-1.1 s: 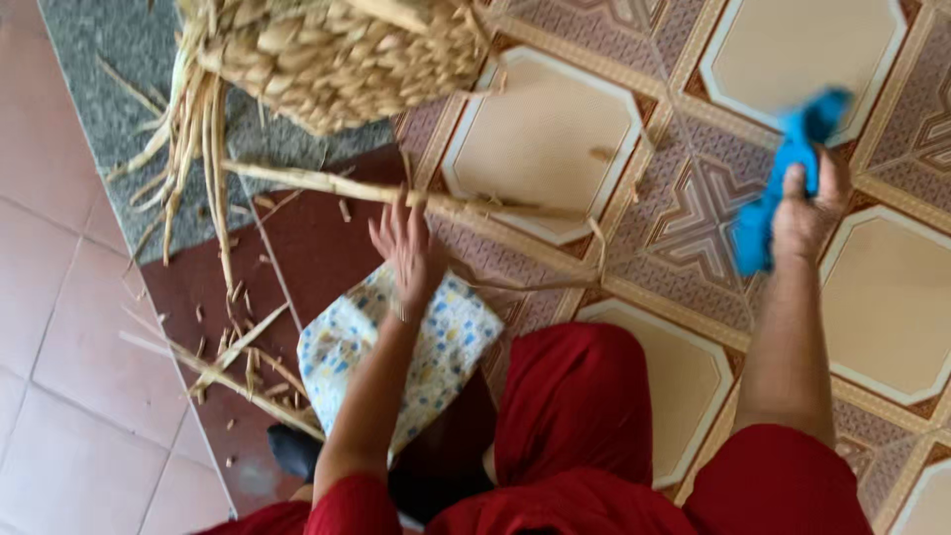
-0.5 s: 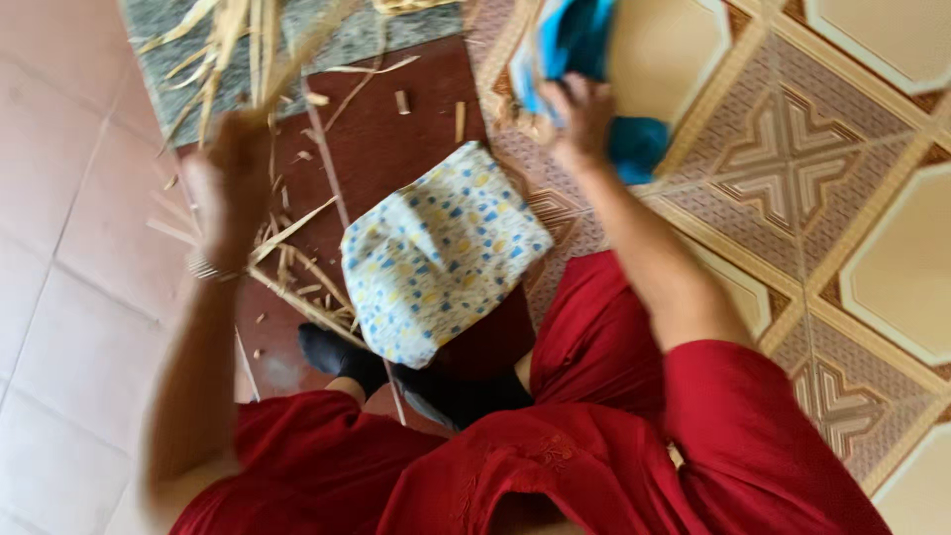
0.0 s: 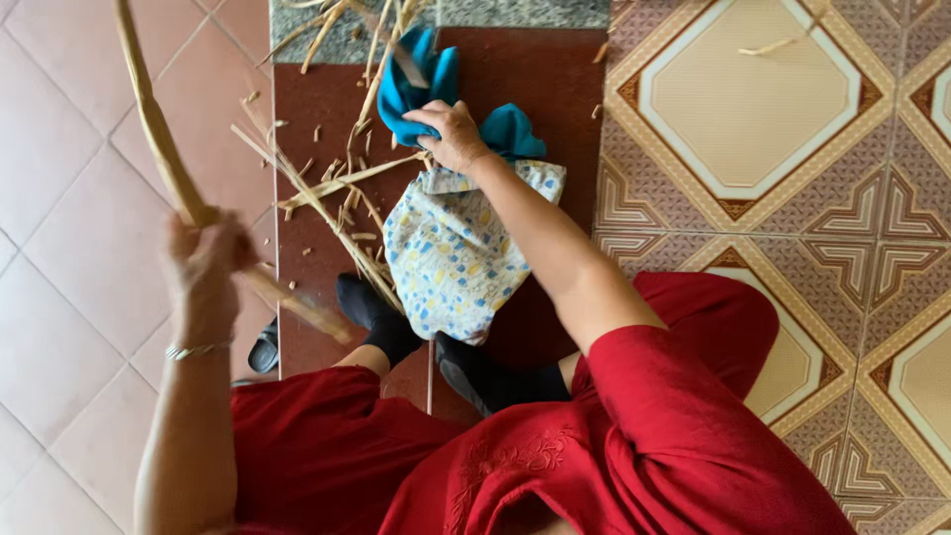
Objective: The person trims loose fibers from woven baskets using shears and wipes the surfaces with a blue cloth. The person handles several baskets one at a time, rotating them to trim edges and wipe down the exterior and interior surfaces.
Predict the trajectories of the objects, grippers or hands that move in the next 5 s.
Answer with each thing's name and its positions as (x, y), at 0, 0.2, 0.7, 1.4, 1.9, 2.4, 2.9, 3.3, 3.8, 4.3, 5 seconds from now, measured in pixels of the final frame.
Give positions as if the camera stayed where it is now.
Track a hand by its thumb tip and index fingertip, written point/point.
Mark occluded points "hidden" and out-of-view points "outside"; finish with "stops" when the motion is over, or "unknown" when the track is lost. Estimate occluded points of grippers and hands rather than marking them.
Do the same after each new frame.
blue cloth: (438, 104) (444, 93) (630, 105) (539, 102) (455, 175) (510, 169) stops
white patterned cushion: (464, 253) (464, 253) (464, 253) (211, 232) (208, 279) (377, 219) (754, 154) (795, 234) (735, 256) (709, 318) hidden
long thick dried stalk: (166, 156) (243, 178) (350, 180) (106, 256) (81, 303) (237, 234) (222, 191) (213, 167) (256, 194) (297, 158) (361, 193)
left hand: (230, 211)/(223, 217) (310, 221)/(318, 231) (403, 232)/(389, 207) (195, 265)/(187, 265) (158, 284)/(148, 275) (295, 249)/(300, 255) (254, 178)/(250, 189) (239, 202)/(237, 207) (259, 218)/(262, 219) (298, 220)/(298, 218) (362, 234)/(366, 243)
right hand: (422, 134)/(408, 109) (474, 107)/(477, 82) (579, 141)/(590, 109) (545, 113)/(554, 79) (456, 192)/(441, 165) (453, 241)/(425, 220) (851, 178)/(891, 136) (797, 343)/(838, 330) (741, 343)/(795, 319) (618, 405)/(672, 384) (528, 227)/(558, 206)

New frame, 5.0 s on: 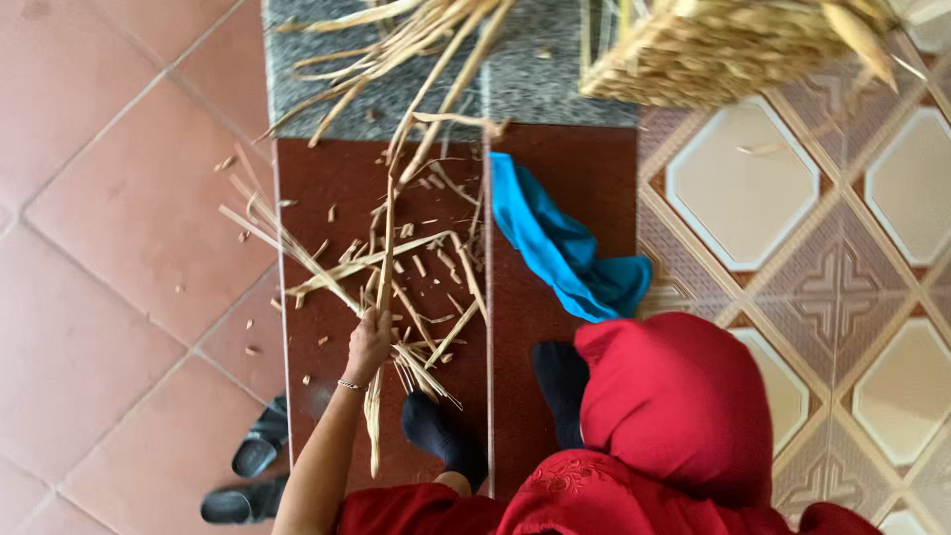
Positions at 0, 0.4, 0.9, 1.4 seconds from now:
long thick dried stalk: (386, 270) (365, 286) (370, 297) (370, 297)
left hand: (385, 312)/(386, 319) (371, 341)/(356, 326) (362, 382)/(332, 357) (520, 267)/(495, 254)
right hand: (566, 297)/(588, 274) (570, 281)/(583, 264) (661, 251)/(664, 245) (829, 122)/(836, 97)

